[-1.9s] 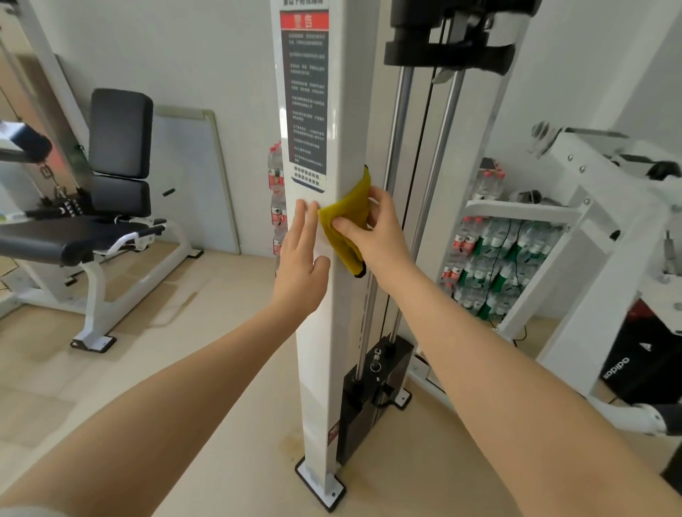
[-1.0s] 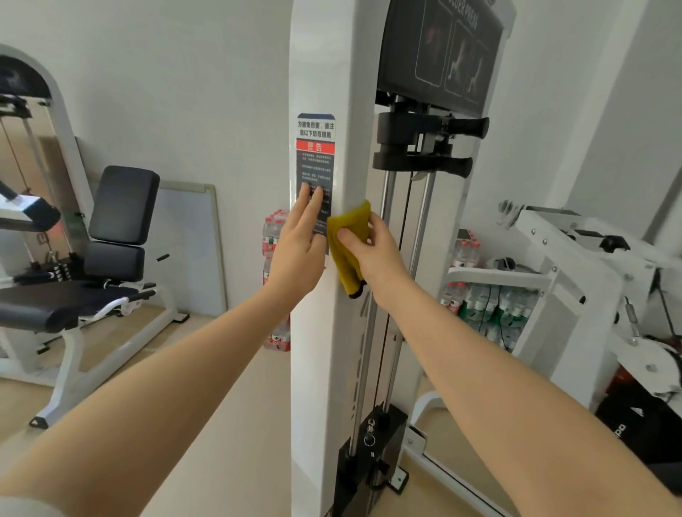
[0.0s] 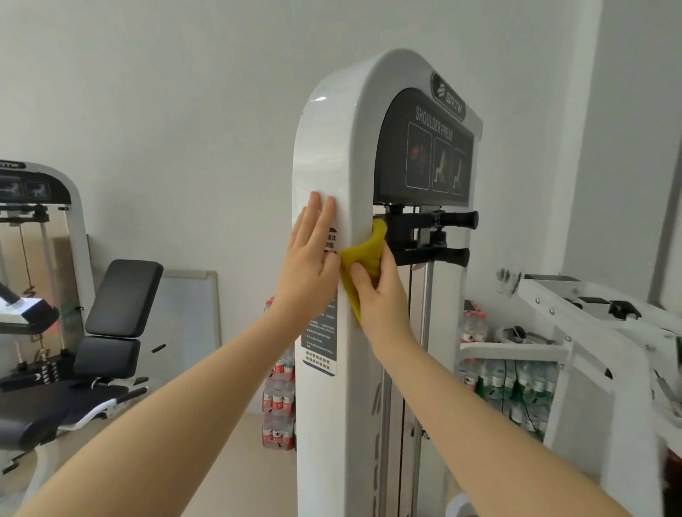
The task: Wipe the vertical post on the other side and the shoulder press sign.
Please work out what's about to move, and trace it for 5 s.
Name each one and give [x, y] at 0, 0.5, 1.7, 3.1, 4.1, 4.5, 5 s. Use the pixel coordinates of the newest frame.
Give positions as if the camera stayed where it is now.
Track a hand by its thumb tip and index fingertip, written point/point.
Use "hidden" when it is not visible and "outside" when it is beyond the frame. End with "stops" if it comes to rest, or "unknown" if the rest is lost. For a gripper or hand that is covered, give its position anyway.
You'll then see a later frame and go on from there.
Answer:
yellow cleaning cloth with black trim: [363, 260] [385, 167] [412, 87] [508, 272] [509, 154] [453, 120] [463, 116]
left hand: [328, 243]/[327, 191] [326, 238]/[334, 190] [370, 137]/[353, 87] [445, 306]/[453, 275] [478, 185]/[482, 151] [453, 181]/[458, 138] [465, 184]/[469, 154]
right hand: [351, 259]/[370, 226] [374, 168]/[399, 140] [402, 94]/[420, 63] [532, 245]/[516, 251] [525, 142]/[513, 143] [454, 119]/[448, 106] [465, 122]/[467, 102]

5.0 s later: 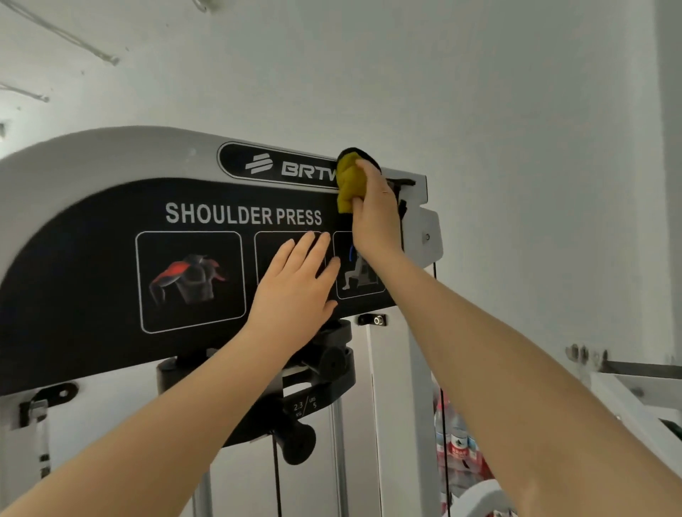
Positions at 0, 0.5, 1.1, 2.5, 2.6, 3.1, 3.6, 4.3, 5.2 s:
yellow cleaning cloth with black trim: [354, 181] [408, 204] [415, 247] [385, 392] [386, 377] [414, 414] [419, 402] [421, 439] [407, 420]
left hand: [342, 289]/[346, 240] [370, 291]/[371, 250] [372, 301]/[396, 267] [352, 311]/[385, 293] [354, 310]/[384, 292] [417, 353]/[430, 324] [407, 357]/[406, 324] [390, 391]/[400, 352] [387, 383]/[390, 372]
right hand: [356, 191]/[359, 162] [406, 212]/[410, 188] [406, 257]/[410, 241] [390, 419]/[390, 398] [385, 402]/[386, 376] [407, 452]/[405, 398] [398, 434]/[427, 388] [390, 442]/[435, 435] [404, 430]/[397, 401]

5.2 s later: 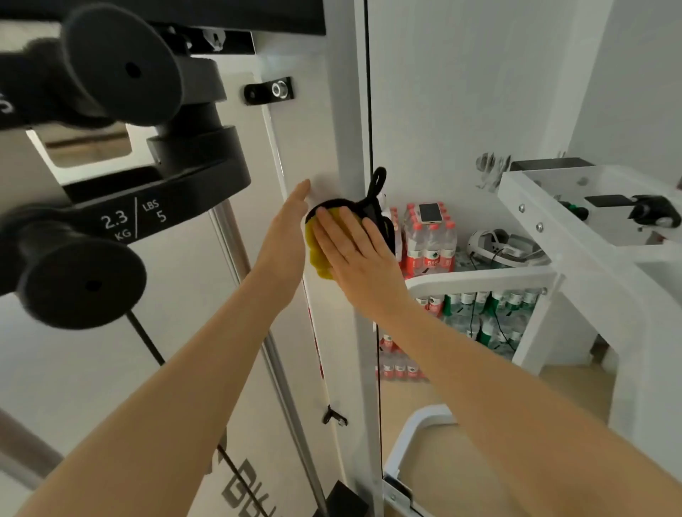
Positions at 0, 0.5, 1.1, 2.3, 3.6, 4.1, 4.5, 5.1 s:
yellow cleaning cloth with black trim: [336, 237] [340, 311] [356, 332] [359, 360] [383, 377] outside outside outside
left hand: [305, 187]/[308, 177] [293, 217]/[309, 196] [329, 264]/[321, 244] [314, 272]/[319, 260] [322, 314]/[331, 302] outside outside outside
right hand: [332, 249]/[322, 216] [338, 320]/[319, 300] [338, 338]/[378, 305] [354, 382]/[335, 358] [375, 388]/[363, 366] [310, 465]/[302, 483] outside outside

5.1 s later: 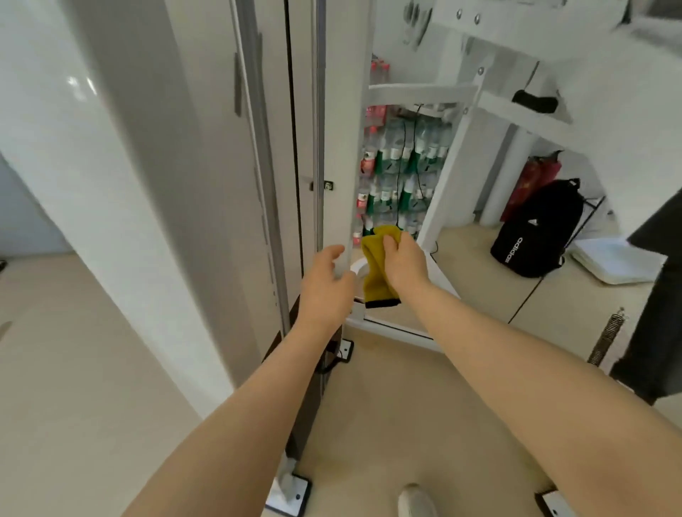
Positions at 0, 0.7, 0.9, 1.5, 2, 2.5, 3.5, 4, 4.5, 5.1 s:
yellow cleaning cloth with black trim: [379, 264] [355, 178] [342, 138] [337, 127] [339, 147] [337, 146] [352, 236] [348, 256] [352, 237] [341, 267]
left hand: [345, 269]/[341, 240] [327, 221]/[329, 191] [323, 198]/[323, 164] [324, 208]/[323, 183] [341, 229]/[341, 203] [351, 231]/[342, 208] [336, 243]/[331, 215] [337, 246]/[331, 215] [339, 244]/[332, 215] [345, 308]/[336, 299]
right hand: [388, 233]/[386, 242] [368, 166]/[368, 153] [343, 146]/[342, 129] [329, 138]/[318, 114] [343, 158]/[328, 138] [342, 162]/[331, 142] [340, 243]/[355, 219] [335, 262]/[353, 240] [340, 243]/[356, 221] [347, 273]/[335, 268]

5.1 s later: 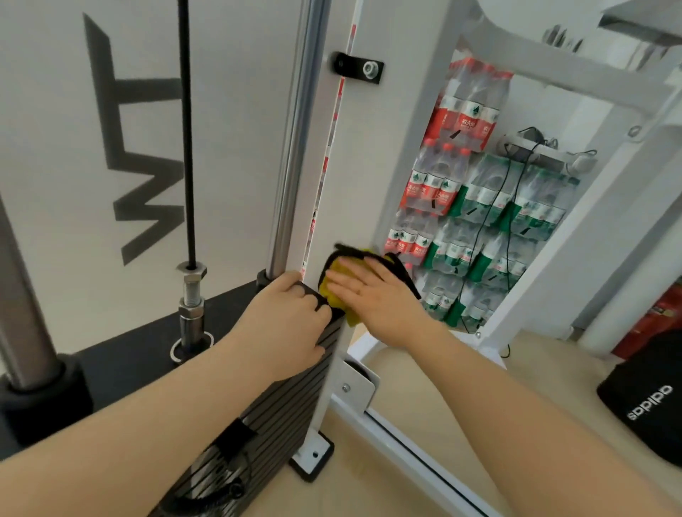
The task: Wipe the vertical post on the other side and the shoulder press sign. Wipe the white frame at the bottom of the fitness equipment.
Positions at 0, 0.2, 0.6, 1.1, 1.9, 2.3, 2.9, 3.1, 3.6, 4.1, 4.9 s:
yellow cleaning cloth with black trim: [347, 279] [360, 233] [350, 302] [348, 328] [327, 398] [325, 437] outside hidden hidden hidden hidden
left hand: [316, 358]/[307, 331] [321, 325]/[326, 314] [312, 337]/[315, 329] [306, 340]/[309, 328] [297, 442]/[326, 400] [318, 447]/[332, 414] outside unknown
right hand: [353, 292]/[336, 279] [371, 250]/[346, 225] [339, 328]/[334, 297] [353, 337]/[339, 315] [312, 395]/[327, 383] [314, 430]/[316, 434] outside unknown

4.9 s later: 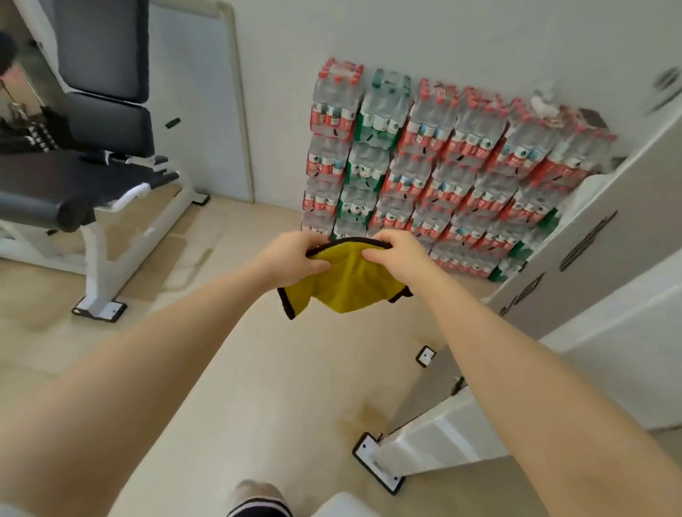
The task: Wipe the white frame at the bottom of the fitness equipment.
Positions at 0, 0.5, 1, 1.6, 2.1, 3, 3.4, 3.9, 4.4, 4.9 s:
yellow cleaning cloth with black trim: [345, 276] [408, 162] [499, 164] [563, 182] [576, 207] [574, 210] [579, 203] [582, 191] [587, 187] [582, 195]
left hand: [332, 258]/[332, 241] [403, 140]/[400, 143] [487, 156]/[492, 158] [577, 174]/[577, 176] [594, 194]/[600, 199] [578, 195]/[600, 199] [576, 194]/[602, 197] [594, 170]/[612, 179] [602, 179]/[629, 183] [600, 180]/[625, 182]
right hand: [359, 245]/[360, 247] [437, 150]/[437, 152] [530, 157]/[521, 160] [596, 176]/[608, 180] [561, 202]/[589, 210] [570, 205]/[598, 214] [575, 197]/[602, 201] [579, 184]/[597, 194] [583, 182]/[598, 190] [572, 190]/[595, 200]

